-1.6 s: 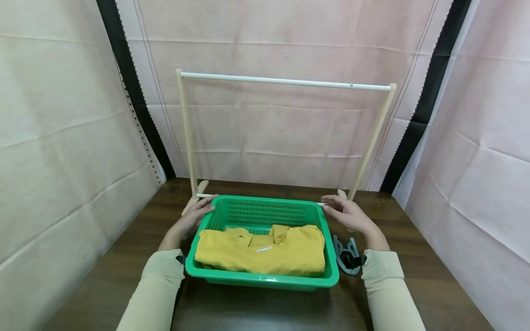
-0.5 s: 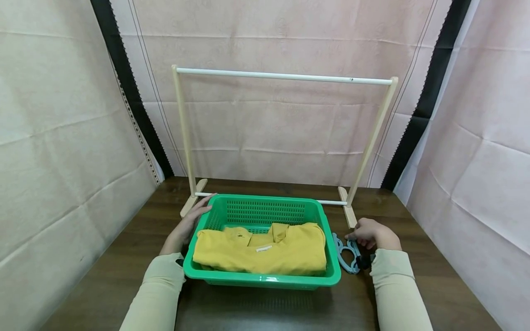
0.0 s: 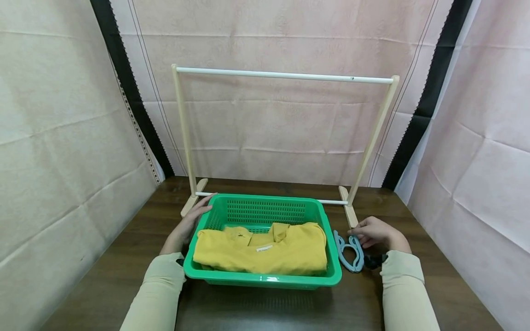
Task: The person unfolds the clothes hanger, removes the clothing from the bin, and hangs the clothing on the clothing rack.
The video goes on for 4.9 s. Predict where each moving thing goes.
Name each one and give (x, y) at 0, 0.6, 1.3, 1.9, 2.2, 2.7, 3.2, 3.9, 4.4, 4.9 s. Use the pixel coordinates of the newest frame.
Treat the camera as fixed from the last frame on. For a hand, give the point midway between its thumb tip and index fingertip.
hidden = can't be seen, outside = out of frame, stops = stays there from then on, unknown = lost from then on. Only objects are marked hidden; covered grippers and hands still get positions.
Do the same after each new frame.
light blue folding hanger: (351, 257) (352, 257) (349, 240) (346, 219) (341, 215) (320, 205) (297, 204) (285, 207) stops
left hand: (211, 201) (211, 201) (211, 201) (212, 201) (211, 201) (211, 201) (212, 201) (212, 201) (210, 196) (244, 183)
right hand: (348, 235) (352, 234) (356, 220) (356, 200) (351, 196) (331, 185) (309, 180) (295, 182) stops

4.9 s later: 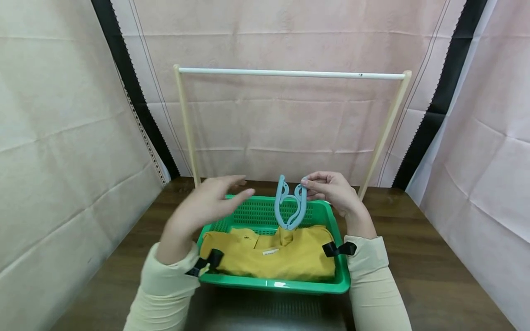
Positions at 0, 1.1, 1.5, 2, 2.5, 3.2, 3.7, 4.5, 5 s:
light blue folding hanger: (290, 211) (282, 222) (281, 219) (280, 217) (278, 215) (278, 206) (281, 205) (287, 187) (291, 178)
left hand: (247, 186) (272, 195) (269, 195) (262, 190) (256, 183) (250, 175) (249, 173) (242, 168) (245, 186)
right hand: (301, 183) (294, 191) (293, 192) (302, 188) (313, 189) (313, 211) (306, 215) (313, 198) (319, 193)

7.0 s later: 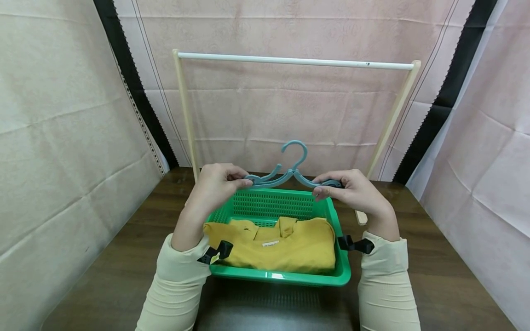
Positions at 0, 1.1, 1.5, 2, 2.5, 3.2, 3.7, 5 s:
light blue folding hanger: (292, 171) (293, 167) (297, 165) (286, 182) (288, 179) (293, 168) (289, 169) (290, 174)
left hand: (249, 182) (238, 168) (236, 167) (256, 178) (261, 183) (261, 188) (258, 190) (256, 189)

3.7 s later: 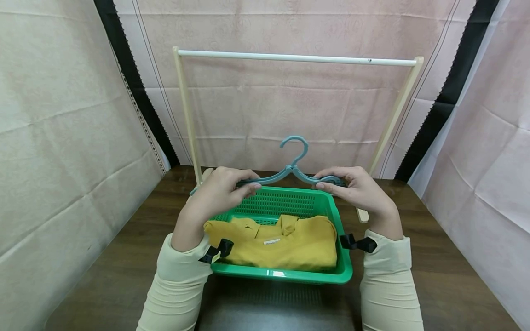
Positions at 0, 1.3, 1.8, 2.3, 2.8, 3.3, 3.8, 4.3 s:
light blue folding hanger: (291, 167) (292, 172) (289, 169) (280, 160) (299, 179) (297, 175) (295, 172) (294, 170)
left hand: (259, 188) (257, 187) (255, 186) (249, 181) (263, 191) (262, 189) (260, 187) (259, 185)
right hand: (317, 183) (322, 181) (339, 175) (349, 176) (325, 179) stops

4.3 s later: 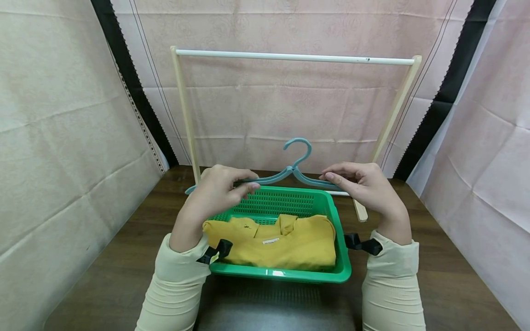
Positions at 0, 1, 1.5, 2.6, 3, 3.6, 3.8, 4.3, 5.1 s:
light blue folding hanger: (292, 169) (292, 167) (305, 177) (331, 178) (351, 175) stops
left hand: (257, 185) (258, 185) (270, 193) (258, 184) (243, 197) (233, 227) (233, 229) (235, 227) (242, 198)
right hand: (325, 178) (318, 183) (305, 187) (329, 185) (348, 183) stops

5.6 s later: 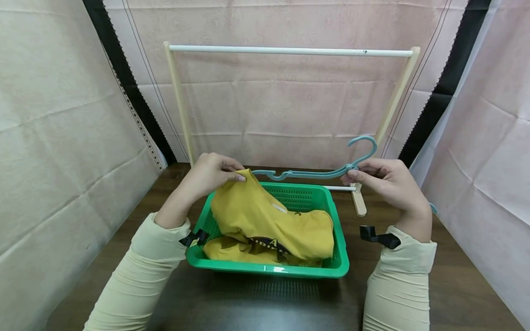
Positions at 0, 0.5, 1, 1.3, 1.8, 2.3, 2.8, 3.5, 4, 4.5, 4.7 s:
light blue folding hanger: (351, 166) (362, 161) (360, 165) (352, 167) (341, 165) (334, 163) (334, 164) (328, 161) stops
left hand: (243, 176) (238, 164) (234, 169) (242, 173) (256, 174) (263, 178) (259, 175) (259, 171) (252, 165) (261, 172) (263, 172)
right hand: (348, 176) (358, 170) (357, 173) (350, 176) (339, 174) (331, 172) (331, 172) (325, 170) stops

